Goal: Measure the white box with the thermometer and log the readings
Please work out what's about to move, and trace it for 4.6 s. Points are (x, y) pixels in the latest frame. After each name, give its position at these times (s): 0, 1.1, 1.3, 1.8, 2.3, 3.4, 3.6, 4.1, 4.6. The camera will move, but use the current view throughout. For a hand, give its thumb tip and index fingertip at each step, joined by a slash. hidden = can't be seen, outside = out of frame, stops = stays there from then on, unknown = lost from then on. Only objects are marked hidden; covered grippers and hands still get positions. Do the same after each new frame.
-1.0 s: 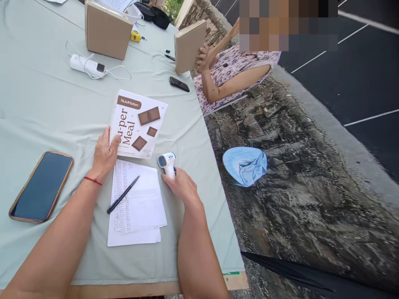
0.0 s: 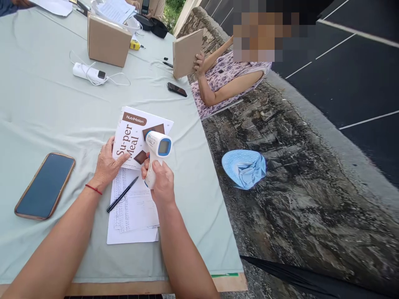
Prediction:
white Su-per Meal box: (138, 137) (136, 129) (135, 127) (144, 128) stops
white and blue infrared thermometer: (156, 153) (171, 159) (161, 166) (161, 171) stops
black pen: (123, 194) (123, 194) (123, 194) (120, 197) (163, 182) (153, 178) stops
right hand: (155, 159)/(147, 156) (160, 166)/(161, 165) (156, 171)/(162, 167) (136, 185)/(130, 185) (143, 175)/(143, 175) (136, 174)/(136, 177) stops

